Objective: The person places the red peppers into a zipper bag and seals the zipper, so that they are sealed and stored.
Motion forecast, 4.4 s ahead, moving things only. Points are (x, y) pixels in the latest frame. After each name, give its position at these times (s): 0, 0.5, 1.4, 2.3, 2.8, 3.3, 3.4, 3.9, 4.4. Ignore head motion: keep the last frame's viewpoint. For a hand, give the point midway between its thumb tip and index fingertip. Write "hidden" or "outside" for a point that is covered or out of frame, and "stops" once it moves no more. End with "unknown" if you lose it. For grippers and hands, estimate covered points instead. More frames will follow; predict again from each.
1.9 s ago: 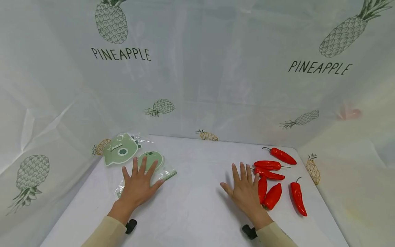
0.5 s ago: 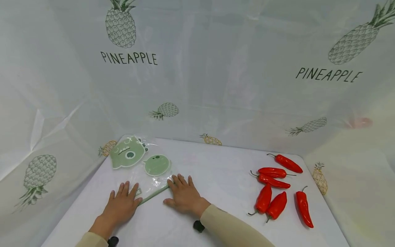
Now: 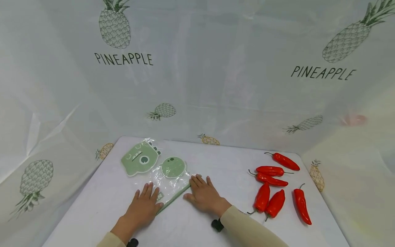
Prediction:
clear zipper bag with green dinosaur print: (157, 172) (174, 185) (174, 183) stops
left hand: (159, 200) (191, 210) (194, 204) (212, 184) (208, 183) (207, 183) (206, 184) (205, 182) (203, 183)

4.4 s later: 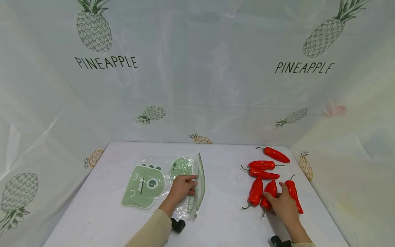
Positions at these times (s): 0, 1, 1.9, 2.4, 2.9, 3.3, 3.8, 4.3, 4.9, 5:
clear zipper bag with green dinosaur print: (167, 184) (166, 183) (166, 182) (166, 182) (169, 182) (170, 182) (172, 176) (176, 181) (172, 182) (172, 182)
red pepper: (269, 194) (274, 188) (258, 178) (239, 177) (211, 170) (203, 172) (203, 178) (206, 169) (194, 170) (186, 181)
left hand: (197, 182) (196, 179) (195, 177) (195, 177) (199, 177) (199, 176) (196, 170) (203, 179) (189, 166) (189, 166)
right hand: (277, 193) (281, 184) (262, 175) (244, 174) (214, 166) (205, 167) (204, 172) (208, 165) (203, 166) (203, 165)

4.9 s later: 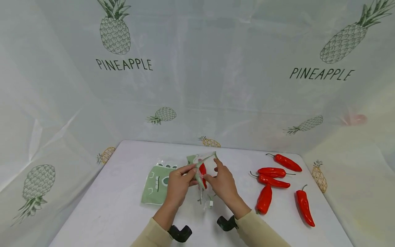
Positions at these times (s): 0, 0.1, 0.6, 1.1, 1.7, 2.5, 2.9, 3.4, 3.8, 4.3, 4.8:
red pepper: (202, 173) (194, 183) hidden hidden hidden hidden hidden hidden hidden hidden hidden
red pepper: (264, 200) (264, 200) (264, 200) (264, 200) (264, 200) (264, 200) (264, 199) (265, 200) (264, 199) (260, 193) (247, 180)
left hand: (198, 169) (198, 169) (199, 172) (200, 173) (199, 175) (196, 176) stops
right hand: (211, 169) (211, 168) (209, 166) (227, 170) (271, 182) (272, 195) (270, 196) (269, 197) (269, 198) (265, 194) (252, 179)

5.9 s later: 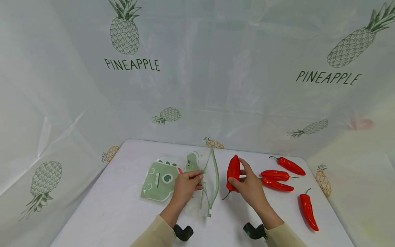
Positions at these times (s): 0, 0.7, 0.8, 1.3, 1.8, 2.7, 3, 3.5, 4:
red pepper: (233, 174) (220, 172) (217, 174) (214, 178) (213, 176) hidden hidden (198, 187) (197, 187)
right hand: (237, 171) (222, 170) (220, 172) (215, 177) (214, 173) (214, 174) (217, 172) (232, 169) (262, 173)

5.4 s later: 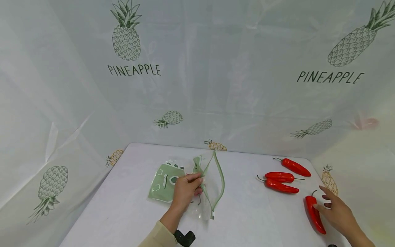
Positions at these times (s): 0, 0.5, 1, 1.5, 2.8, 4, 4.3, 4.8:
red pepper: (314, 213) (311, 213) (311, 212) (311, 204) (282, 189) (251, 183) (241, 181) (226, 178)
right hand: (323, 202) (317, 205) (315, 204) (318, 200) (288, 182) (256, 176) (246, 173) (231, 170)

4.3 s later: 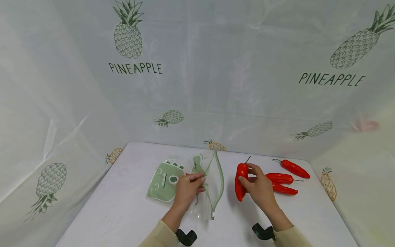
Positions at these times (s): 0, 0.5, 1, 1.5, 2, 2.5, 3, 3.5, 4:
red pepper: (241, 182) (226, 179) (218, 183) (214, 188) (212, 186) (203, 191) stops
right hand: (246, 174) (231, 171) (221, 175) (214, 179) (214, 178) (216, 178) (226, 176) (257, 175) (275, 180)

